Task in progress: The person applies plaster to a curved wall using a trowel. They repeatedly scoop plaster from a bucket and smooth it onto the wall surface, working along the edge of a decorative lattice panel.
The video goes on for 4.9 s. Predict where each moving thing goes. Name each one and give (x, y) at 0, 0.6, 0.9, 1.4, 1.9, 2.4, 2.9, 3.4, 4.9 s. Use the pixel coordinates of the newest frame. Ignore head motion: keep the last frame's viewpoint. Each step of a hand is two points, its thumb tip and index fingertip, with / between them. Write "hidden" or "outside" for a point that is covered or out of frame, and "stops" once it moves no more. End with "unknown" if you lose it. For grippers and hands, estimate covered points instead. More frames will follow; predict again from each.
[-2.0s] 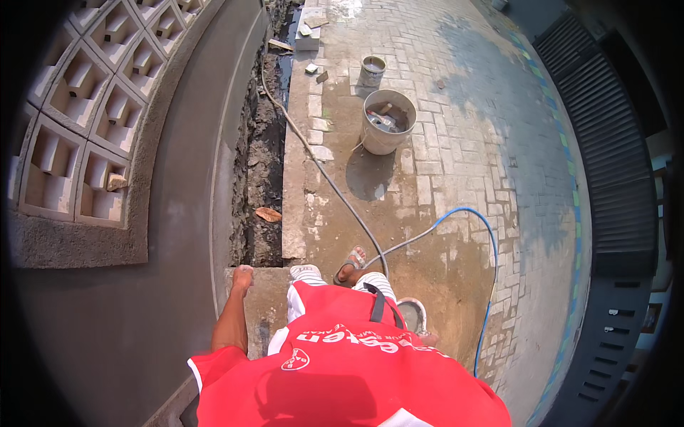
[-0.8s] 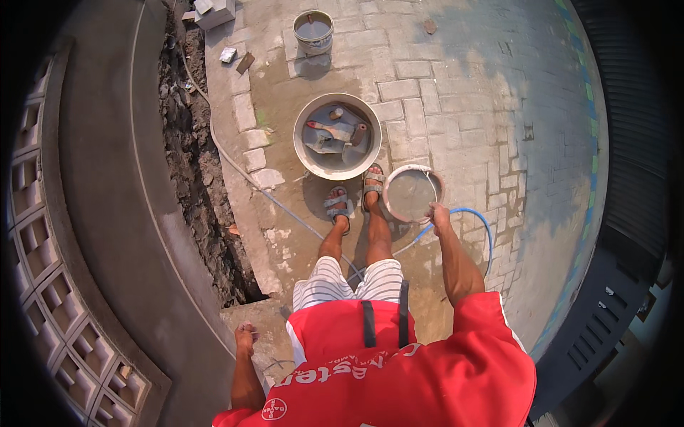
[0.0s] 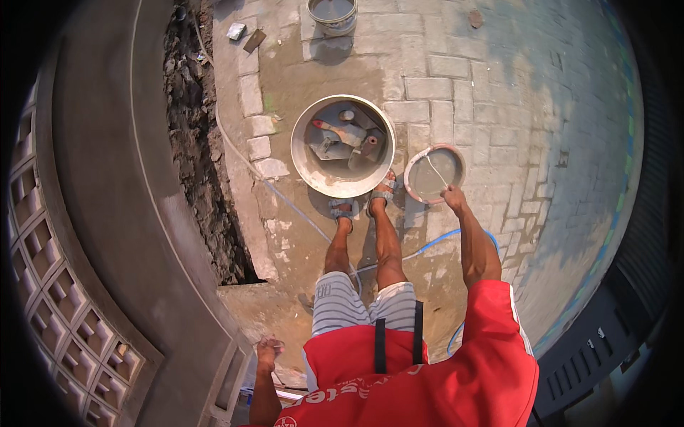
pointed steel trowel with dark handle: (364, 151) (364, 151) (364, 151) (364, 151) (360, 159) (356, 167) (362, 159) (238, 246) (184, 238)
left hand: (273, 338)/(274, 337) (297, 332)/(299, 331) (300, 337)/(303, 335) (353, 355)/(356, 354) (351, 347)/(356, 345) (344, 339)/(349, 336) (362, 335)/(367, 332) (330, 317)/(332, 313) (247, 263)/(251, 258)
right hand: (442, 193)/(445, 190) (429, 200)/(422, 177) (373, 194)/(369, 179) (369, 145)/(371, 140) (378, 144)/(376, 134) (386, 163)/(392, 156) (395, 155)/(403, 147) (253, 231)/(242, 221) (178, 240)/(176, 241)

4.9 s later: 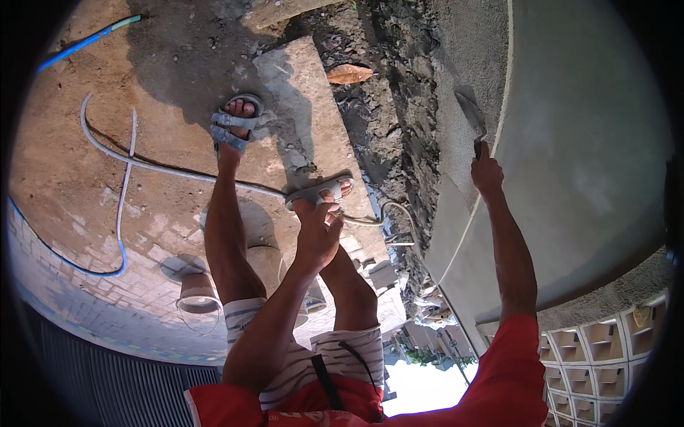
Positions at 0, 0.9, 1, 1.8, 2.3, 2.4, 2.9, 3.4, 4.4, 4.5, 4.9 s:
pointed steel trowel with dark handle: (473, 117) (463, 175) (462, 169) (464, 174) (483, 124) (481, 118) (473, 31) outside outside outside outside
left hand: (340, 219)/(332, 205) (341, 218)/(335, 207) (340, 217)/(335, 206) (341, 209)/(335, 197) (346, 197)/(341, 188) (346, 193)/(340, 184) (347, 183)/(344, 173) (339, 175)/(335, 165) (339, 164)/(334, 154) (341, 162)/(335, 152) (335, 158)/(330, 150)
right hand: (477, 166)/(485, 150) (465, 197)/(473, 184) (464, 197)/(471, 184) (465, 202)/(474, 187) (483, 170)/(494, 152) (484, 158)/(495, 139) (478, 69)/(491, 55) (468, 23)/(483, 9) outside outside outside

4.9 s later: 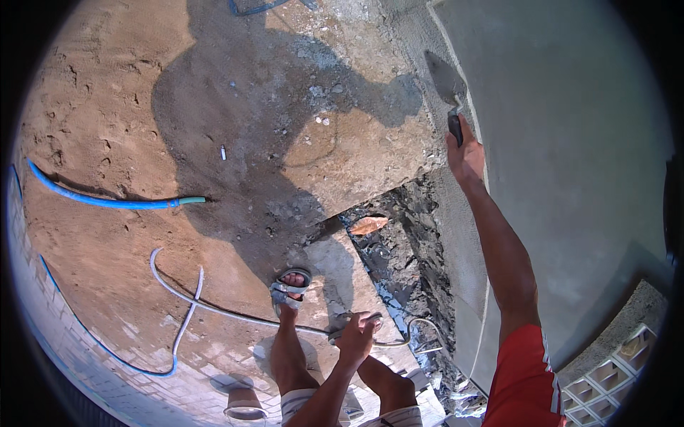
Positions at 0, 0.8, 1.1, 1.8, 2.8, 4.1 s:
pointed steel trowel with dark handle: (449, 85) (424, 26) (409, 31) (389, 191) (419, 349) outside
left hand: (372, 322)/(367, 315) (368, 315)/(363, 306) (366, 313)/(362, 304) (357, 307)/(357, 302) (202, 384)/(200, 371) (209, 367)/(208, 350)
right hand: (450, 135)/(461, 114) (414, 76)/(429, 56) (407, 74)/(424, 53) (381, 242)/(384, 240) (407, 380)/(408, 377) outside

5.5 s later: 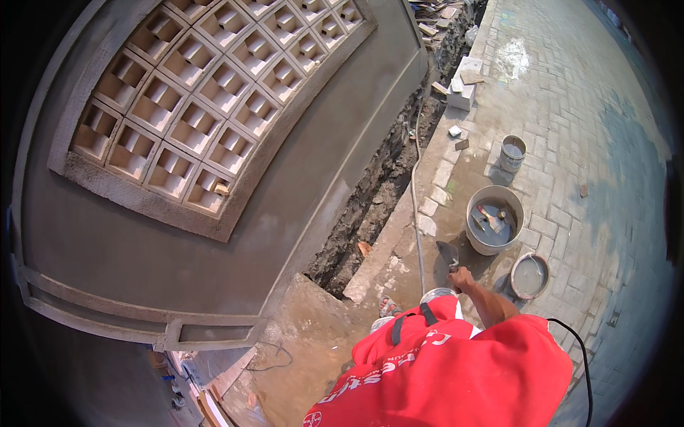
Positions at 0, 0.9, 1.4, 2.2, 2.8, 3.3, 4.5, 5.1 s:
pointed steel trowel with dark handle: (449, 256) (449, 254) (456, 254) (438, 249) (410, 205) (431, 178) (437, 196) (441, 199)
left hand: (350, 353)/(352, 353) (385, 366)/(389, 366) (386, 360)/(389, 359) (375, 363)/(379, 363) (321, 288)/(314, 283) (343, 180)/(339, 164) unknown
right hand: (450, 277)/(453, 280) (457, 275)/(463, 269) (464, 273)/(472, 266) (446, 271)/(452, 269) (409, 230)/(412, 229) (429, 196)/(430, 198) (431, 209)/(434, 212) (435, 213)/(437, 216)

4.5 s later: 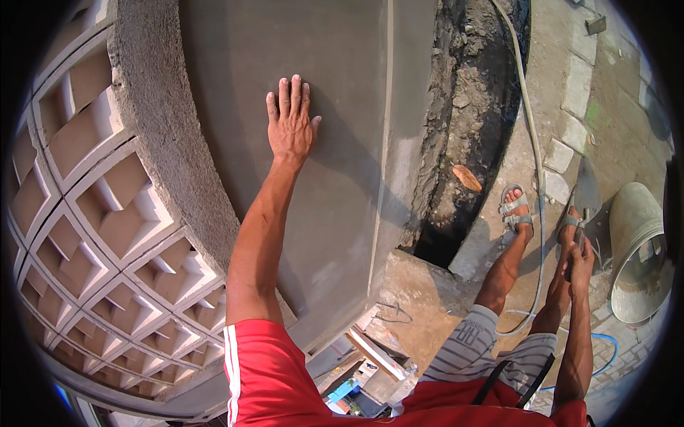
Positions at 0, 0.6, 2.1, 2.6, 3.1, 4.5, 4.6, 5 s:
pointed steel trowel with dark handle: (586, 194) (590, 198) (613, 177) (611, 187) (566, 262) (526, 331) (521, 328) (525, 319)
right hand: (573, 241)/(575, 236) (577, 244)/(578, 239) (609, 210)/(609, 213) (607, 218)/(606, 220) (559, 280)/(560, 284) (524, 356)/(534, 350) (519, 352)/(529, 344) (529, 343)/(538, 335)

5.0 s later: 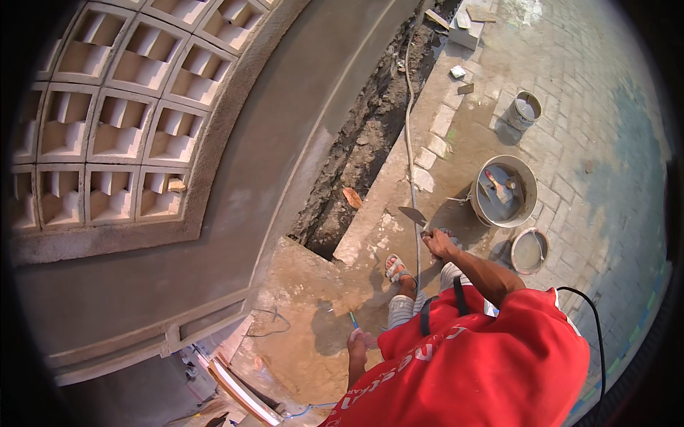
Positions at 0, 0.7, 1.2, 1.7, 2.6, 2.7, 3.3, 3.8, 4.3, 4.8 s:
pointed steel trowel with dark handle: (415, 217) (435, 214) (438, 222) (443, 218) (434, 204) (433, 206) (365, 243) (275, 291) (292, 249) (255, 288)
left hand: (360, 332)/(360, 329) (357, 328)/(358, 325) (365, 332)/(365, 330) (369, 329)/(370, 326) (397, 326)/(398, 323) (396, 327)/(398, 323) (427, 340)/(428, 338) (328, 377)/(330, 373) (331, 311)/(333, 307) (328, 275)/(330, 271)
right hand: (425, 238)/(431, 238) (436, 227)/(441, 222) (439, 235)/(444, 230) (445, 232)/(449, 225) (450, 220)/(454, 220) (448, 223)/(453, 223) (387, 248)/(384, 236) (290, 290)/(285, 279) (296, 245)/(292, 241) (256, 280)/(253, 281)

